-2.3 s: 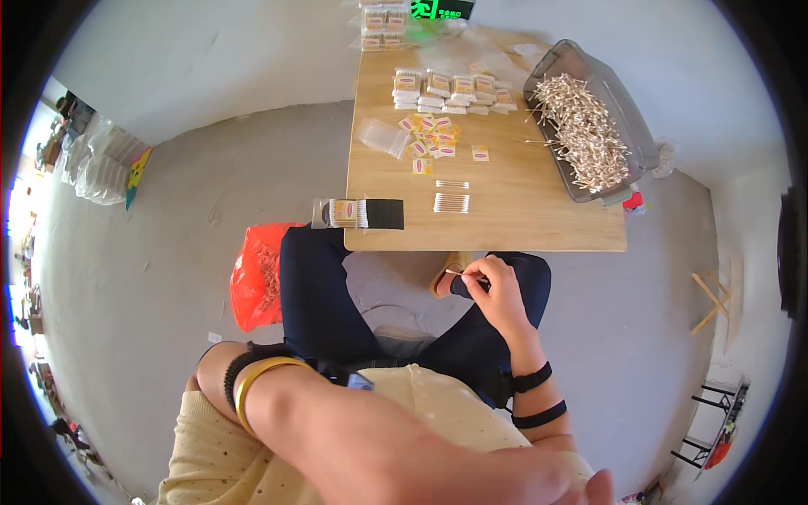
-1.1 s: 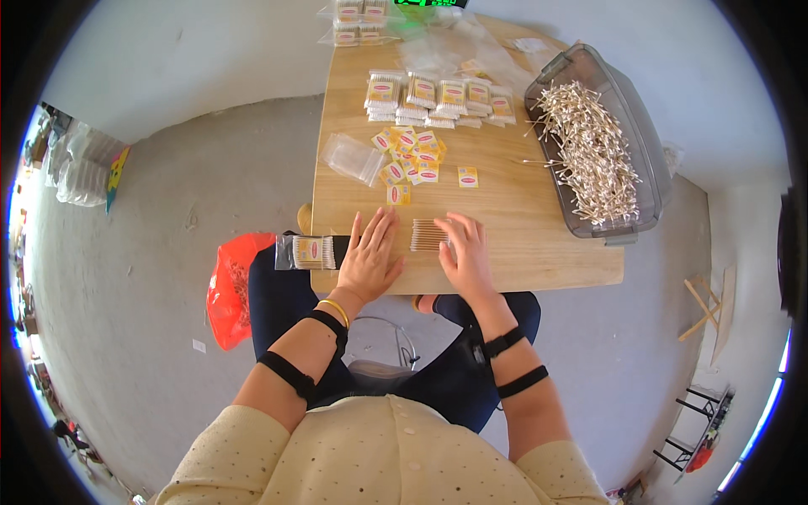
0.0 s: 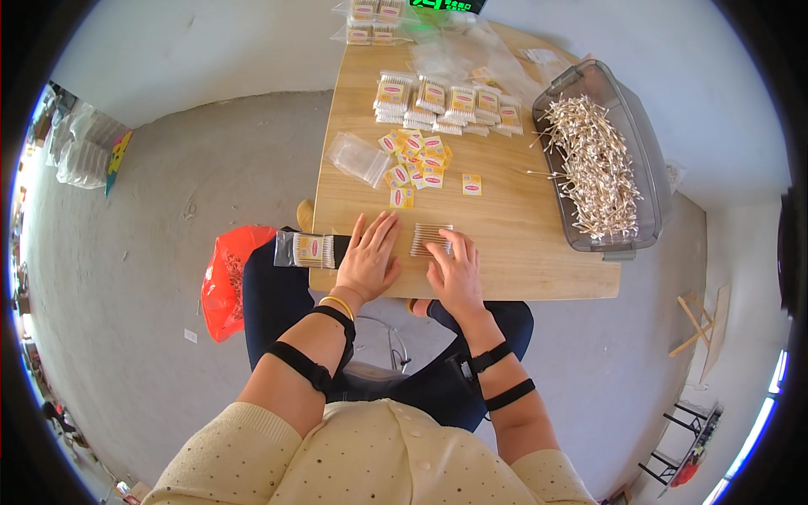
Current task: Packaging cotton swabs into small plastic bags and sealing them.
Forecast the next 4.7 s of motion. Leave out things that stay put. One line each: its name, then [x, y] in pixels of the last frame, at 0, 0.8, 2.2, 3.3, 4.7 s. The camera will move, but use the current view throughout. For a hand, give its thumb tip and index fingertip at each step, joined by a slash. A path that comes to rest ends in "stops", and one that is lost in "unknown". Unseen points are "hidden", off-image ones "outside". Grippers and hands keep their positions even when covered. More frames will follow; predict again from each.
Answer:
row of cotton swabs: [432, 240] [430, 241] [428, 244] [348, 249] hidden
right hand: [434, 265]/[430, 246] [436, 251]/[432, 234] [418, 265]/[441, 223] [347, 263]/[360, 225] [343, 263]/[352, 228]

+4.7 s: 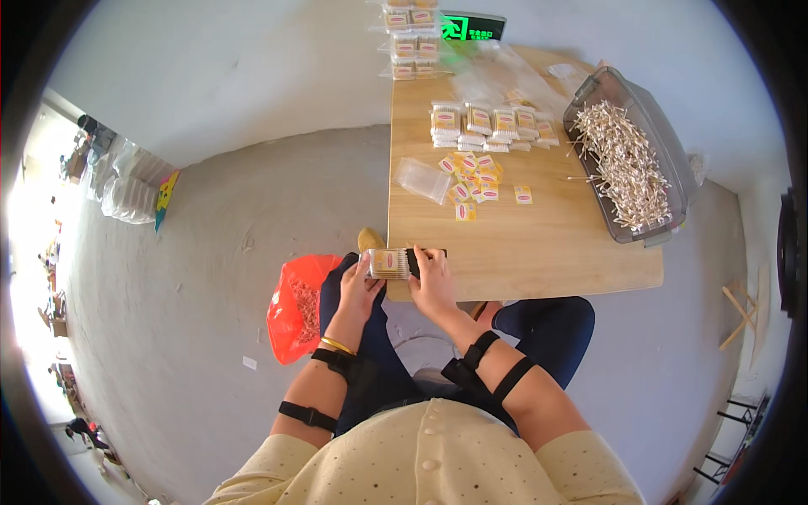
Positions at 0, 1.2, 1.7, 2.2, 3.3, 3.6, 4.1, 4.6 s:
small labeled plastic bag of swabs: [386, 263] [348, 258] [325, 251] [417, 288] [464, 302] [468, 299] [458, 274] [458, 281]
left hand: [365, 252]/[372, 258] [354, 249]/[354, 247] [326, 243]/[336, 232] [421, 299]/[404, 241] [444, 278]/[449, 269] [463, 275]/[462, 267] [453, 264]/[441, 265] [456, 275]/[440, 267]
right hand: [411, 279]/[417, 245] [375, 271]/[368, 263] [360, 253]/[371, 250] [456, 279]/[463, 273] [487, 274]/[483, 268] [482, 269]/[480, 264] [467, 263]/[470, 260] [460, 278]/[474, 280]

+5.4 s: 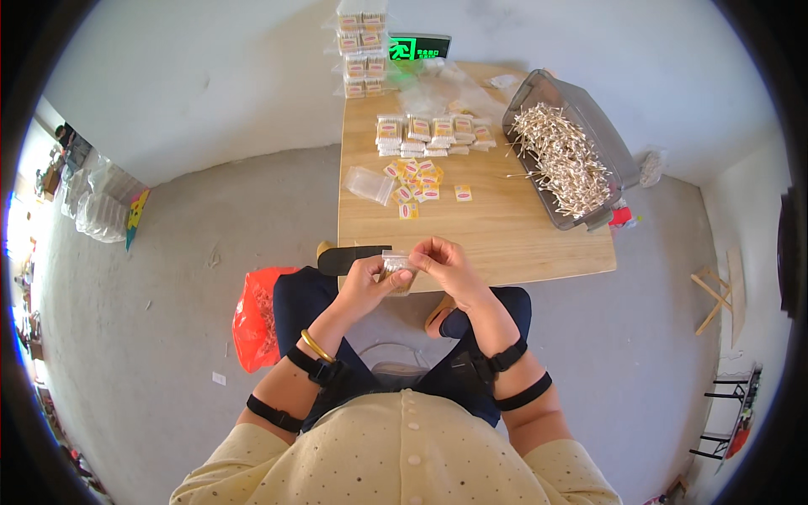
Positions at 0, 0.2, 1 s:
small labeled plastic bag of swabs: [396, 266] [398, 275] [402, 285]
left hand: [410, 278]/[403, 267] [411, 286]/[406, 278] [400, 298]/[400, 274]
right hand: [409, 256]/[410, 257] [413, 269]/[415, 269] [420, 290]/[418, 280]

